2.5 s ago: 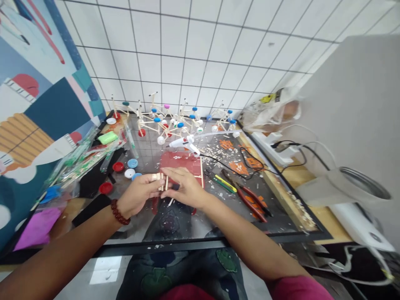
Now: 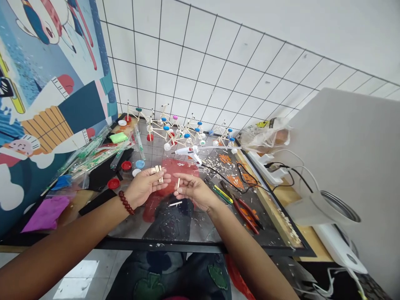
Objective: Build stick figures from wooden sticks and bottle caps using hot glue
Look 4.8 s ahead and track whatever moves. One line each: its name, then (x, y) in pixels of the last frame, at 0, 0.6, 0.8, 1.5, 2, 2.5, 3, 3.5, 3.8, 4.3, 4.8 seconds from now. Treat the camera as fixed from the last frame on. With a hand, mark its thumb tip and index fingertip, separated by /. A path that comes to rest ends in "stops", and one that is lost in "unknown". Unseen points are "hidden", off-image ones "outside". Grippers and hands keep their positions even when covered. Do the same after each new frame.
bundle of short wooden sticks: (158, 172) (161, 177) (163, 178) (163, 178) (161, 174) (162, 174) (159, 179) (154, 174) (159, 176) (163, 179) (166, 181)
long wooden stick: hidden hidden hidden hidden (202, 194) (198, 191) (165, 194) (158, 192) (159, 197) (165, 201) (159, 207)
short wooden stick: (178, 184) (175, 186) (176, 187) (175, 186) (174, 195) (174, 195) (174, 195) (174, 195) hidden hidden hidden
left hand: (166, 172)/(166, 172) (171, 177)/(170, 177) (172, 177)/(171, 178) (173, 177)/(171, 178) (171, 174)/(169, 176) (169, 178)/(169, 179) (165, 172)/(171, 173) (163, 170)/(168, 168) (170, 176)/(174, 172) (174, 180)/(176, 182) (176, 185)/(178, 172)
right hand: (176, 191)/(173, 177) (176, 181)/(174, 181) (176, 180)/(176, 184) (177, 179)/(178, 183) (197, 190)/(200, 192) (197, 190)/(198, 197) (166, 192)/(170, 198) (163, 197)/(171, 171) (160, 195)/(158, 166) (164, 191)/(163, 169) (168, 181)/(166, 179)

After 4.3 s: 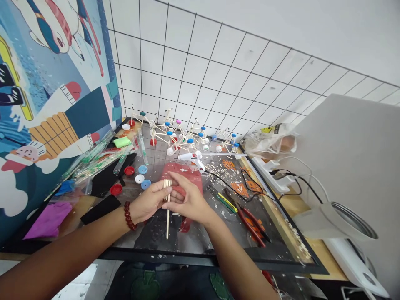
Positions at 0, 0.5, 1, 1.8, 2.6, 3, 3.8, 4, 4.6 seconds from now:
bundle of short wooden sticks: (166, 187) (169, 188) (174, 187) (180, 186) (171, 186) (169, 191) (169, 187) stops
long wooden stick: (168, 212) (162, 218) (164, 211) (181, 175) (169, 174) (166, 180) (171, 180) (168, 178) (165, 172)
left hand: (178, 188)/(180, 190) (179, 193)/(181, 178) (184, 196)/(180, 180) (175, 176)/(184, 183) (174, 178)/(176, 178) (175, 183)/(175, 181) (175, 177)/(177, 177) stops
right hand: (166, 199)/(166, 176) (171, 189)/(168, 187) (177, 191)/(176, 191) (190, 199)/(180, 196) (178, 185)/(177, 172) (167, 176)/(170, 179) (173, 187)/(172, 194) (172, 186)/(173, 183) (169, 195)/(173, 175)

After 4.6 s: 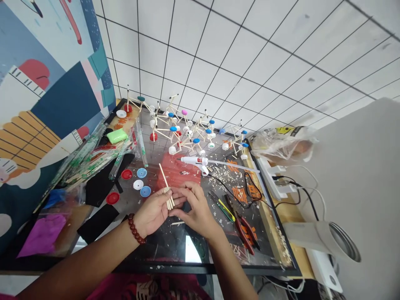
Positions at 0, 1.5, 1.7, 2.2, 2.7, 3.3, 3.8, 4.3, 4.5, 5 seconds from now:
bundle of short wooden sticks: (170, 203) (173, 207) (174, 204) (176, 202) (181, 205) (176, 206) (178, 205) (175, 202) (179, 209) (180, 211)
long wooden stick: (166, 185) (173, 188) (173, 187) (184, 191) (192, 196) (181, 188) (181, 187) (180, 185) (183, 191) (188, 195)
left hand: (176, 192)/(178, 191) (183, 198)/(183, 199) (184, 198)/(184, 200) (184, 206)/(181, 186) (189, 212)/(189, 193) (185, 202)/(186, 205) (188, 203)/(188, 205) (185, 201)/(184, 202) (189, 207)/(187, 209) (192, 214)/(190, 216)
right hand: (170, 212)/(175, 191) (172, 219)/(186, 185) (173, 215)/(188, 186) (182, 205)/(178, 199) (182, 206)/(182, 204) (174, 223)/(186, 183) (174, 216)/(189, 184) (208, 217)/(214, 207) (236, 228)/(242, 227) (246, 236)/(244, 246)

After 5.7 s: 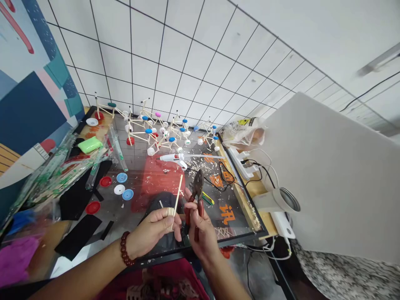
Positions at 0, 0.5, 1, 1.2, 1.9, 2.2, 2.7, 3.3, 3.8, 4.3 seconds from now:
bundle of short wooden sticks: (170, 216) (169, 213) (170, 213) (172, 218) (165, 207) (166, 210) (159, 204) (158, 204) (157, 201) (163, 208)
long wooden stick: (177, 200) (175, 195) (179, 197) (180, 203) (173, 194) (174, 199) (161, 188) (159, 188) (160, 186) (170, 195)
red-handled pliers: (196, 204) (185, 209) (198, 207) (204, 212) (194, 216) (194, 221) (193, 211) (176, 201) (183, 203) (186, 214)
left hand: (175, 216)/(178, 223) (173, 214)/(176, 221) (175, 218)/(179, 226) (178, 219)/(182, 229) (174, 207)/(173, 212) (175, 210)/(175, 214) (167, 200)/(168, 201) (167, 201)/(168, 202) (166, 199)/(167, 202) (171, 208)/(171, 211)
right hand: (193, 211)/(188, 208) (186, 209)/(184, 226) (195, 218)/(191, 228) (201, 224)/(197, 227) (210, 247)/(196, 247) (209, 247)/(193, 247) (183, 231)/(188, 232) (162, 211)/(167, 214) (184, 226)/(177, 218) (187, 234)/(179, 227)

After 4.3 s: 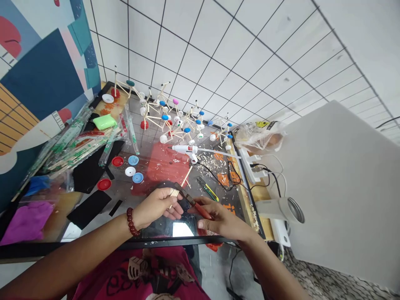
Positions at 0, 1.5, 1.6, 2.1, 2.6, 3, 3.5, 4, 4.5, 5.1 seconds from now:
bundle of short wooden sticks: (173, 196) hidden hidden hidden hidden (168, 184) (165, 183) (156, 172) (153, 164) (140, 157)
long wooden stick: (182, 185) (176, 181) (176, 180) (171, 171) (169, 175) (168, 166) stops
red-handled pliers: (196, 206) (187, 204) (187, 204) (174, 189) (175, 186) (183, 188) (181, 206) (207, 207) (229, 206) (233, 212)
left hand: (181, 198)/(181, 200) (178, 186)/(176, 205) (177, 184)/(174, 204) (171, 175)/(164, 193) (172, 176)/(166, 190) (172, 175)/(165, 192) (177, 188)/(172, 191) (160, 172)/(155, 179) (167, 167)/(162, 163) (154, 158)/(151, 154)
right hand: (197, 226)/(187, 216) (192, 216)/(188, 210) (191, 217)/(186, 208) (181, 204)/(179, 195) (184, 198)/(182, 187) (187, 208)/(180, 196) (193, 217)/(186, 203) (213, 214)/(207, 216) (225, 211)/(230, 210) (155, 247)/(149, 223)

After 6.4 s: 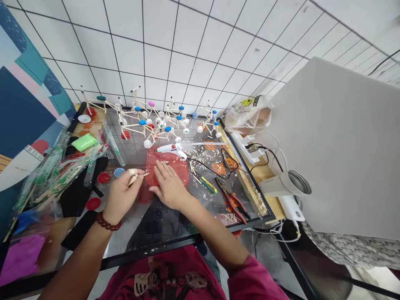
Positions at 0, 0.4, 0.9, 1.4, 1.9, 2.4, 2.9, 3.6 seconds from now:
bundle of short wooden sticks: (133, 177) (136, 176) (139, 176) (160, 179) (157, 179) (145, 172) (162, 183) (166, 185)
left hand: (141, 177)/(142, 173) (136, 181)/(136, 185) (148, 177)/(146, 171) (157, 166)/(168, 170) (162, 180)/(165, 175) (153, 174)/(155, 173) (171, 184)/(171, 190) (172, 184)/(171, 193)
right hand: (149, 190)/(154, 169) (153, 189)/(159, 169) (181, 175)/(179, 177) (163, 178)/(164, 182) (167, 181)/(165, 184) (169, 176)/(170, 178) (169, 178)/(166, 176) (172, 182)/(170, 186)

